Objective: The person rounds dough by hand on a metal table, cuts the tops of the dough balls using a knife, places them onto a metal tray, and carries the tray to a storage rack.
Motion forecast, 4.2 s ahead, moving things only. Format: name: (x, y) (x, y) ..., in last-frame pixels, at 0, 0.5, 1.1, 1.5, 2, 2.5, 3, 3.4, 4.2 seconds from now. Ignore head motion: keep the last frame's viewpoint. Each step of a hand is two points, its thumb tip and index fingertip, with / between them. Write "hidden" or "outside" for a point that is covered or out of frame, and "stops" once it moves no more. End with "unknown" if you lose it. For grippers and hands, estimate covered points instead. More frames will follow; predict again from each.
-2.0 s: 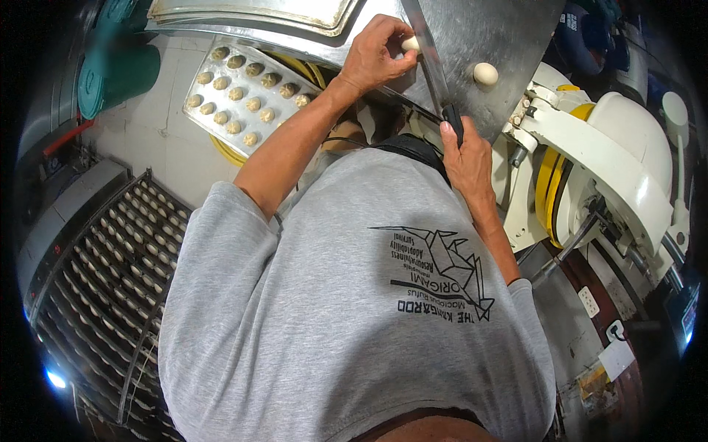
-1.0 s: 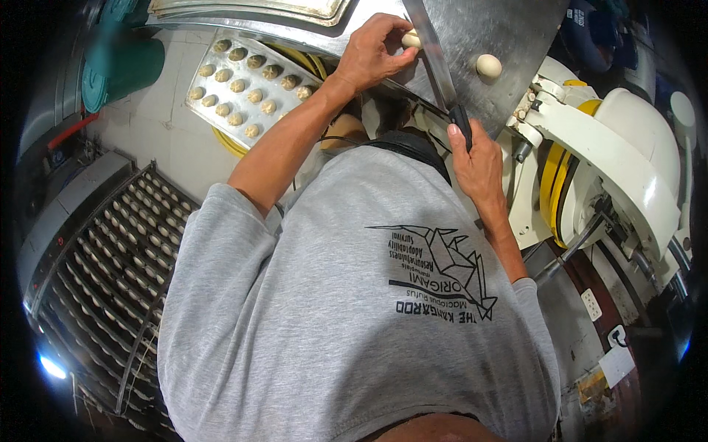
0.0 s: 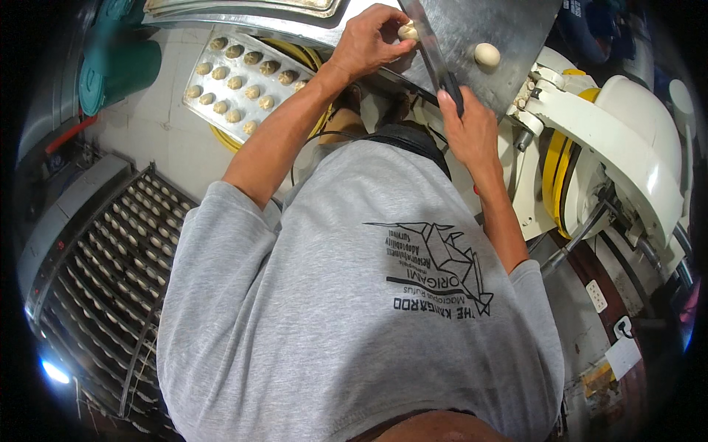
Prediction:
black-handled serrated knife: (435, 57) (511, 89) (508, 97) (516, 102) (508, 101) (511, 112) (502, 84) (500, 27) outside
round dough ball: (408, 32) (410, 31) (410, 31) (410, 31) (410, 31) (410, 31) (410, 31) outside outside
round dough ball: (487, 54) (486, 54) (483, 56) (485, 55) (480, 62) (481, 63) (476, 63) (449, 53) outside
left hand: (414, 43)/(404, 19) (484, 63)/(485, 41) (481, 65)/(481, 46) (478, 65)/(489, 35) (478, 69)/(478, 46) (475, 73)/(481, 41) (476, 71)/(477, 46) (448, 65)/(449, 24) outside
right hand: (443, 97)/(452, 104) (504, 139)/(506, 148) (503, 142)/(505, 150) (503, 142)/(503, 150) (494, 139)/(495, 148) (495, 158)/(495, 166) (492, 118)/(493, 123) (493, 68)/(512, 63) outside

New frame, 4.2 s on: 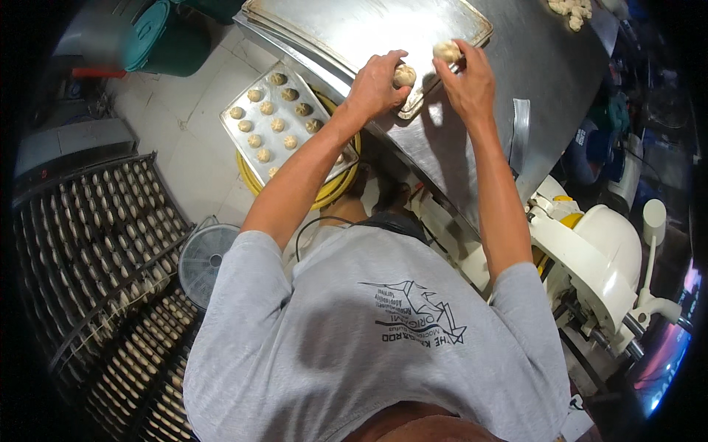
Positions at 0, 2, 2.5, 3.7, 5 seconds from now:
black-handled serrated knife: (519, 138) (542, 115) (548, 111) (550, 118) (550, 118)
left hand: (408, 87)/(406, 53) (566, 13)/(563, 8) (550, 9)/(547, 11) (468, 135)/(471, 110) (470, 136)/(475, 130)
right hand: (436, 66)/(452, 48) (524, 155)/(540, 154) (529, 149)/(543, 149) (506, 127)/(518, 121) (498, 156)/(498, 153)

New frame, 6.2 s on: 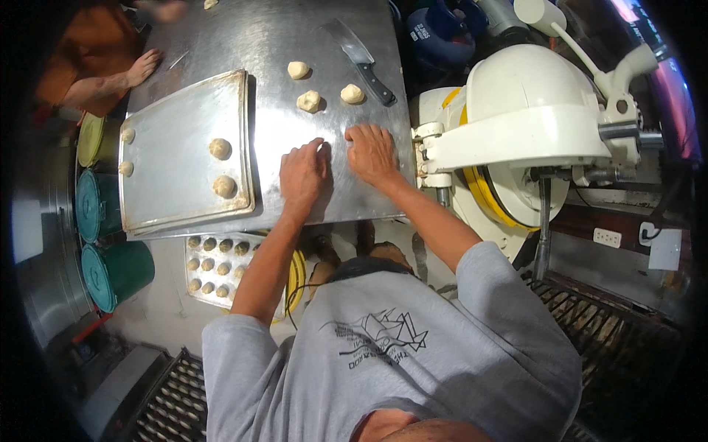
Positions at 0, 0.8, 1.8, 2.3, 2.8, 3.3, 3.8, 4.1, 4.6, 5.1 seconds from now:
left hand: (321, 154)/(318, 141) (326, 169)/(321, 159) (330, 150)/(329, 136) (315, 165)/(315, 144) (310, 181)/(311, 166) (314, 182)/(314, 177) (317, 169)/(316, 163) (311, 160)/(309, 154) (314, 167)/(310, 159) (319, 173)/(314, 167)
right hand: (355, 147)/(352, 140) (362, 173)/(360, 166) (353, 147)/(352, 142) (359, 153)/(357, 148) (367, 175)/(366, 168) (370, 181)/(366, 176) (352, 164)/(350, 158) (358, 151)/(356, 148) (373, 152)/(369, 148) (363, 167)/(360, 160)

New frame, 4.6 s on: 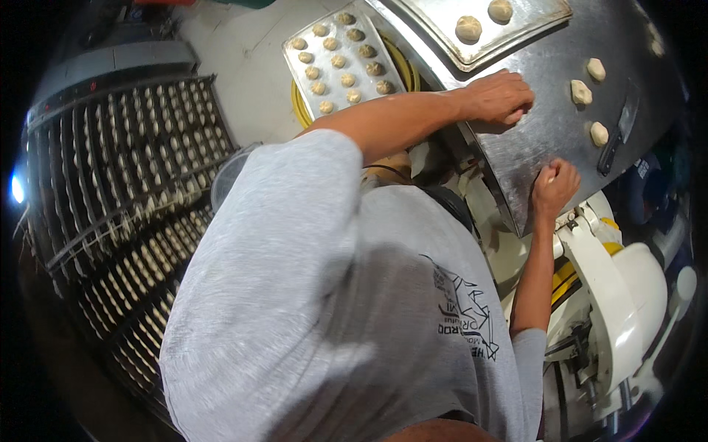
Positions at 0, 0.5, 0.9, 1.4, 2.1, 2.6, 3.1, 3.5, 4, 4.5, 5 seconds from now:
black-handled serrated knife: (623, 127) (623, 127) (623, 127) (623, 127) (610, 166) (521, 157) (524, 145) (517, 164) (523, 168) (515, 169) (539, 186)
left hand: (520, 115)/(525, 108) (516, 122)/(520, 115) (533, 138)/(535, 131) (506, 128)/(530, 104) (507, 137)/(519, 111) (510, 129)/(515, 110) (509, 129)/(516, 108) (502, 130)/(507, 105) (504, 130)/(511, 106) (503, 133)/(510, 109) (509, 128)/(516, 99)
right hand: (552, 168)/(554, 163) (537, 164)/(541, 159) (546, 145)/(548, 140) (575, 149)/(589, 149) (569, 176)/(565, 180) (502, 195)/(509, 200) (510, 175)/(515, 181) (498, 207)/(506, 212) (507, 196)/(512, 201) (494, 208)/(501, 216) (515, 215)/(519, 221)

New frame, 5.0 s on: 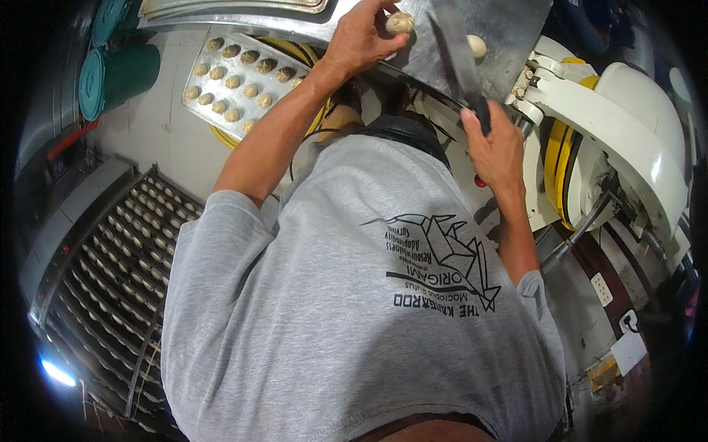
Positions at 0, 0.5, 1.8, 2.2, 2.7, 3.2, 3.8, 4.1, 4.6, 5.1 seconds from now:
black-handled serrated knife: (462, 64) (494, 83) (500, 92) (489, 92) (486, 34) (461, 8) stops
round dough ball: (399, 23) (393, 4) (393, 4) (393, 4) (393, 4) (393, 4) (394, 6) stops
round dough ball: (476, 46) (472, 49) (470, 52) (465, 55) (467, 54) outside outside outside stops
left hand: (405, 31)/(393, 1) (470, 61)/(473, 31) (464, 63)/(467, 32) (460, 64)/(461, 38) (460, 69)/(469, 39) outside outside outside (302, 33)/(271, 27) (313, 63)/(290, 56)
right hand: (466, 109)/(476, 112) (488, 132)/(495, 138) (488, 139)/(494, 144) (479, 138)/(486, 143) (493, 80)/(505, 64) (449, 52)/(461, 24) (388, 23)/outside (390, 19)/outside outside outside

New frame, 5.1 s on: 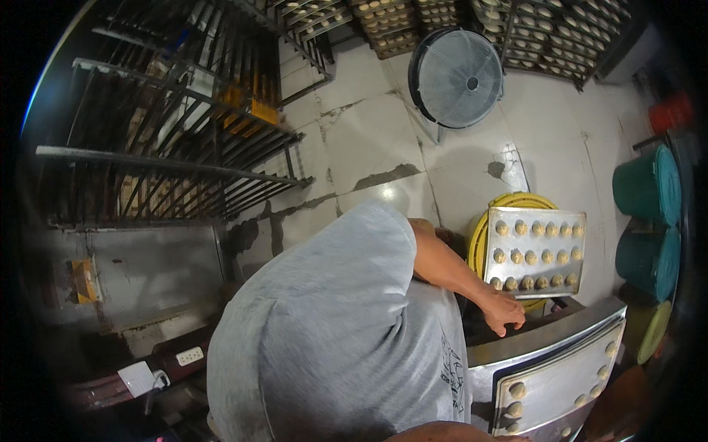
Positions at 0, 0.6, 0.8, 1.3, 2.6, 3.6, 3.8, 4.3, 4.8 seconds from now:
metal tray full of scored dough balls: (535, 253) (535, 253) (535, 253) (531, 250) (495, 186) (351, 80) (352, 74) (348, 68) (347, 64)
left hand: (498, 336)/(514, 329) (513, 359)/(524, 351) (517, 355)/(527, 348) (492, 216)/(491, 205) (429, 170)/(427, 172) (312, 102)/(316, 108) (315, 101)/(317, 101) (311, 85)/(315, 87) (312, 81)/(315, 83)
right hand: (527, 420)/(528, 419) (531, 426)/(530, 423) (526, 428)/(525, 429) (517, 293)/(516, 291) (511, 249)/(502, 245) (380, 69)/(383, 77) (374, 60)/(377, 69) (366, 50)/(366, 57) (365, 44)/(365, 49)

